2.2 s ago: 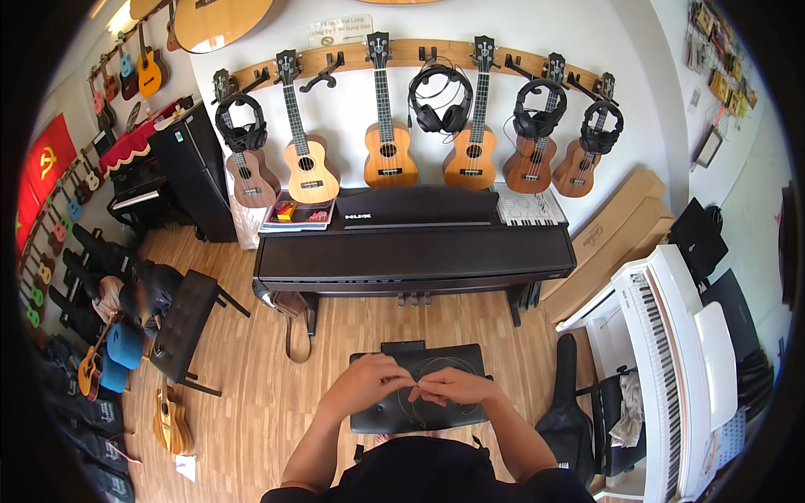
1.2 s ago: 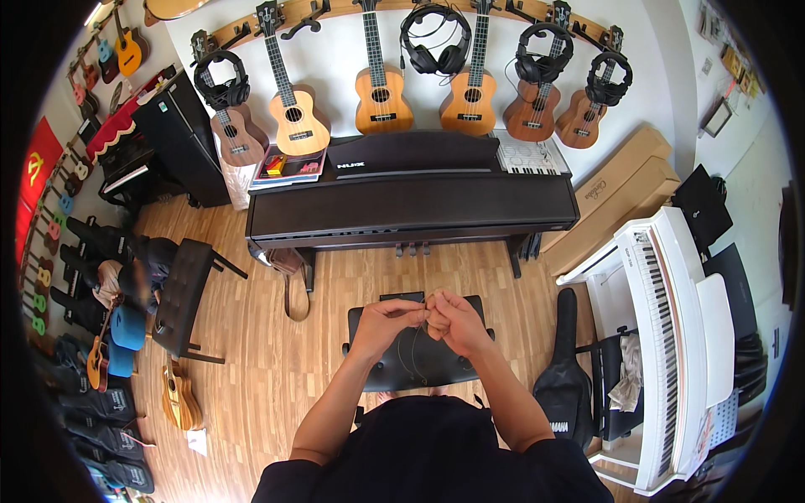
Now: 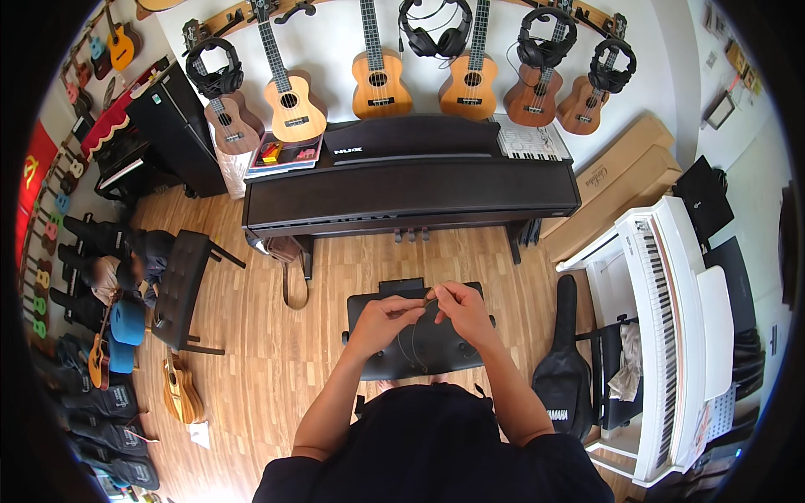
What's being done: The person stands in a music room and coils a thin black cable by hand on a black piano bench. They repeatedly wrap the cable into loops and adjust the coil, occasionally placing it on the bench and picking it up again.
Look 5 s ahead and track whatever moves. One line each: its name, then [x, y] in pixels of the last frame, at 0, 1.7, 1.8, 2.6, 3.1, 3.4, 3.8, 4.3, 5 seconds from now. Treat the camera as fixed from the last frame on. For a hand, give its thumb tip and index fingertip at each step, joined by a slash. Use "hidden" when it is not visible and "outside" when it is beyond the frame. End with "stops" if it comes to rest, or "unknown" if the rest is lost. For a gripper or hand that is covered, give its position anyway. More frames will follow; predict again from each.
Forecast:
left hand: [419, 312]/[421, 306] [419, 298]/[425, 309] [419, 298]/[425, 310] [415, 295]/[420, 309] [416, 298]/[422, 308] stops
right hand: [439, 288]/[429, 296] [435, 302]/[428, 302] [435, 302]/[428, 303] [440, 305]/[430, 301] [442, 320]/[431, 318] [443, 313]/[439, 304] [441, 310]/[430, 307] [437, 318]/[431, 310] [444, 309]/[439, 302]

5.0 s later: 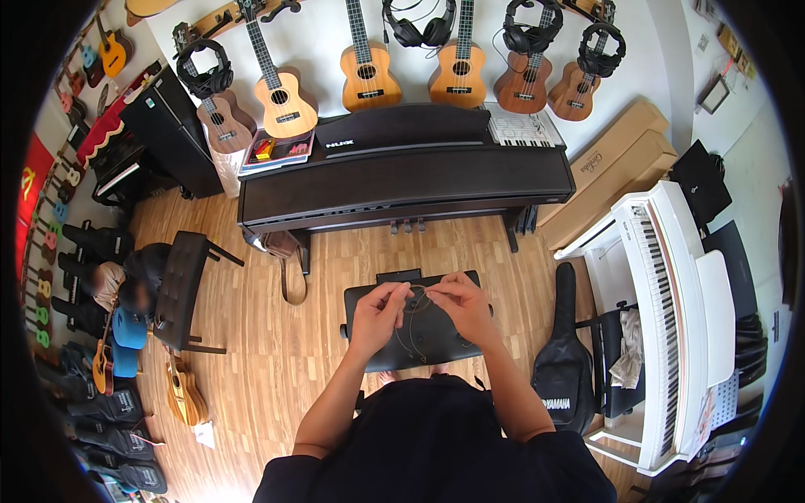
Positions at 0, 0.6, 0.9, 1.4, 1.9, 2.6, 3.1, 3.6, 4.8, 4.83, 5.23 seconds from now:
thin coiled wire string: [416, 298] [419, 294] [417, 294] [419, 298] [417, 293] [404, 290] [395, 304] [371, 342] stops
left hand: [403, 288]/[409, 296] [408, 287]/[414, 296] [407, 285]/[416, 295] [405, 282]/[412, 288] [407, 283]/[415, 290] [391, 277]/[401, 283] [378, 295]/[378, 290] [357, 347]/[355, 345] [420, 339]/[417, 342] stops
right hand: [435, 295]/[430, 288] [436, 293]/[432, 286] [429, 296]/[427, 282] [432, 301]/[423, 304] [430, 290]/[423, 282] [421, 283]/[410, 281] [402, 293]/[396, 289] [430, 348]/[429, 342] [479, 355]/[480, 355] [482, 358]/[483, 359] [494, 371]/[493, 370]

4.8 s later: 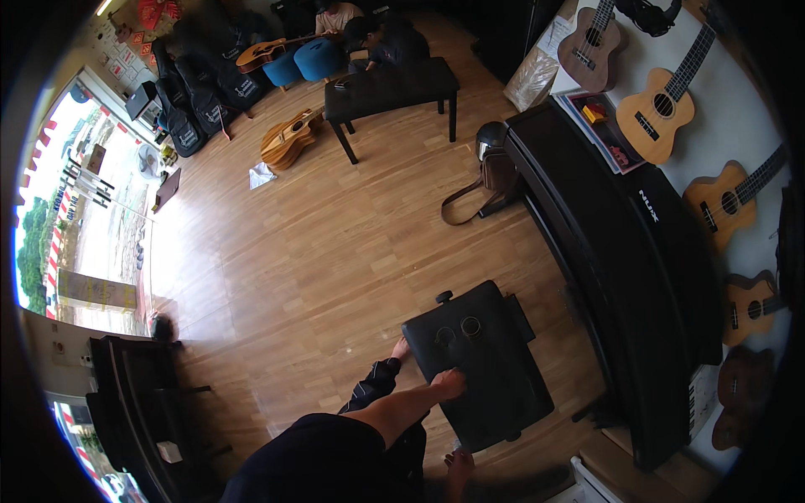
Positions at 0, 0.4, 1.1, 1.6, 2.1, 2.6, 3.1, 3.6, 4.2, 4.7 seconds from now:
thin long wire string: hidden hidden hidden hidden [503, 392] [532, 404] [521, 390] [530, 380] [522, 374] [517, 465]
left hand: [466, 386]/[462, 382] [468, 386]/[466, 381] [470, 379]/[469, 373] [471, 388]/[471, 384] [467, 394]/[470, 391] [461, 390]/[464, 387] [445, 385]/[447, 381] [459, 394]/[456, 394] [465, 392]/[460, 381] [512, 455]/[513, 441]
right hand: [461, 450]/[460, 449] [449, 466]/[449, 462] [449, 473]/[445, 469] [465, 463]/[464, 460] [480, 469]/[481, 468] [508, 434]/[513, 434] [500, 425]/[506, 427] [513, 437]/[510, 432] [514, 443]/[510, 438] [537, 465]/[531, 467]

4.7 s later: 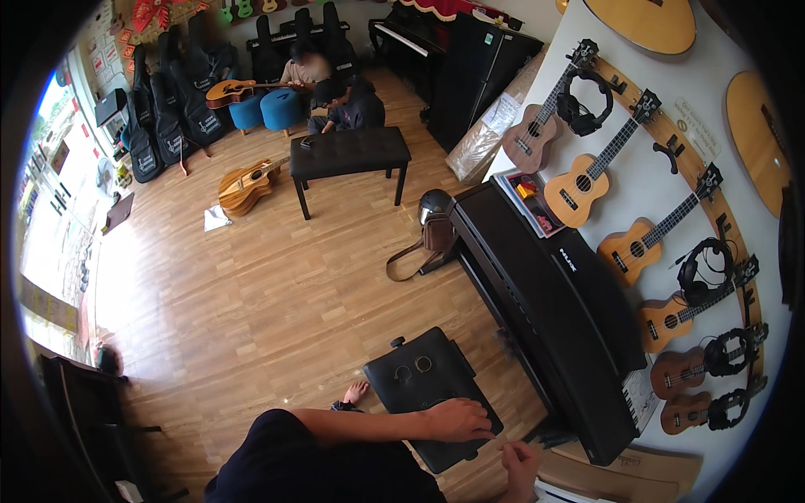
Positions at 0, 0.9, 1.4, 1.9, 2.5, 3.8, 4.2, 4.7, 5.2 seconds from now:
thin long wire string: [496, 434] [437, 397] [474, 430] [493, 435] [545, 370] [497, 379] [544, 396] [527, 413] hidden
left hand: [485, 440]/[483, 431] [374, 337]/[367, 325] [476, 451]/[467, 437] [483, 434]/[477, 428] [515, 368]/[521, 360] [469, 376]/[477, 367] [512, 404]/[522, 396] [504, 426]/[497, 422] [488, 425]/[484, 423]
right hand: [505, 449]/[501, 452] [526, 461]/[522, 461] [473, 433]/[463, 435] [502, 447]/[490, 445] [584, 388]/[575, 403] [528, 394]/[512, 408] [588, 410]/[589, 382] [561, 421]/[570, 396] [504, 419]/[493, 411]

